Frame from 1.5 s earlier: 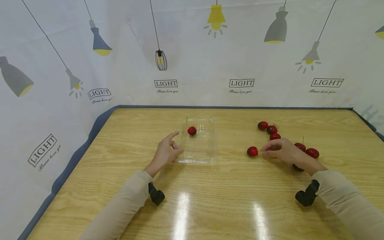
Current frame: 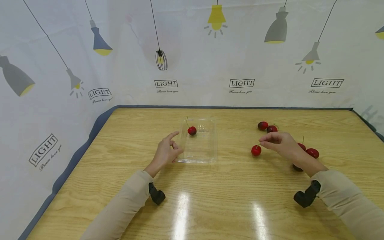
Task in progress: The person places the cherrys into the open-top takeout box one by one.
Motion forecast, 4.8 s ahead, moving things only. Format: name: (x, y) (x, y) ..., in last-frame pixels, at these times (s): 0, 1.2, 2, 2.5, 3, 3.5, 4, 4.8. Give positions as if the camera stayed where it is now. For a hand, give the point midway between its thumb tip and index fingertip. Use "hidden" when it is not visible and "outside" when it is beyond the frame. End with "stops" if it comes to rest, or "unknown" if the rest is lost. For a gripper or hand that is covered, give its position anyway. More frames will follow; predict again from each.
red cherry: (256, 151) (250, 144) (236, 137) (222, 138) (214, 135) (208, 131) (204, 127) (198, 129)
right hand: (258, 140) (251, 134) (237, 126) (222, 126) (213, 123) (207, 119) (203, 115) (197, 118)

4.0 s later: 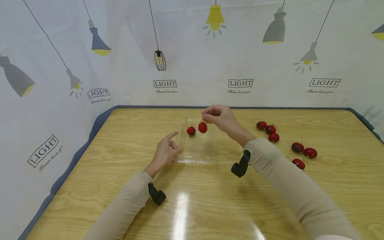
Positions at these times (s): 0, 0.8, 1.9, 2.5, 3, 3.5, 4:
red cherry: (203, 127) (197, 129) (191, 131) (190, 134) (189, 136) stops
right hand: (202, 115) (196, 118) (190, 120) (189, 123) stops

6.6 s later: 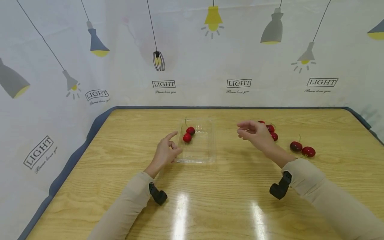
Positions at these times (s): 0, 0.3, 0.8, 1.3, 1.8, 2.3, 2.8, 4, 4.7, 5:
right hand: (235, 128) (247, 127) (263, 127) (270, 132) (269, 136) (268, 139) stops

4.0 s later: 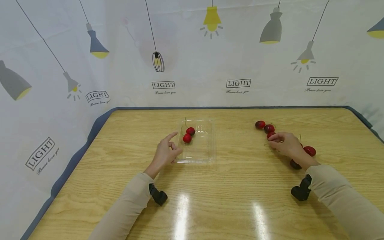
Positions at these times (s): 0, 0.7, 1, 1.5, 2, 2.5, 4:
red cherry: (271, 136) (271, 136) (270, 135) (265, 135) (264, 136) stops

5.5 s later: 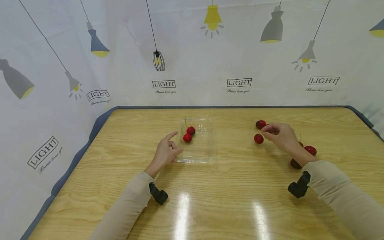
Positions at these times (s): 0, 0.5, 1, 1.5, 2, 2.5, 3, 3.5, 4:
red cherry: (259, 139) (253, 140) (249, 140) (243, 141) (236, 138) (228, 137) (222, 136) (214, 137) (206, 137)
right hand: (259, 132) (254, 132) (249, 132) (243, 132) (236, 129) (228, 129) (221, 128) (213, 129) (206, 128)

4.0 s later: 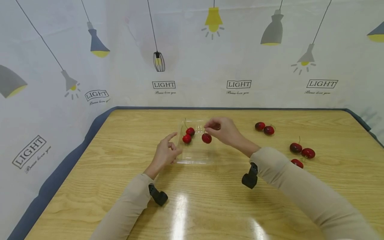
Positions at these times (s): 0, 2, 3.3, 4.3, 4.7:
red cherry: (206, 138) (197, 135) stops
right hand: (206, 129) (196, 126) stops

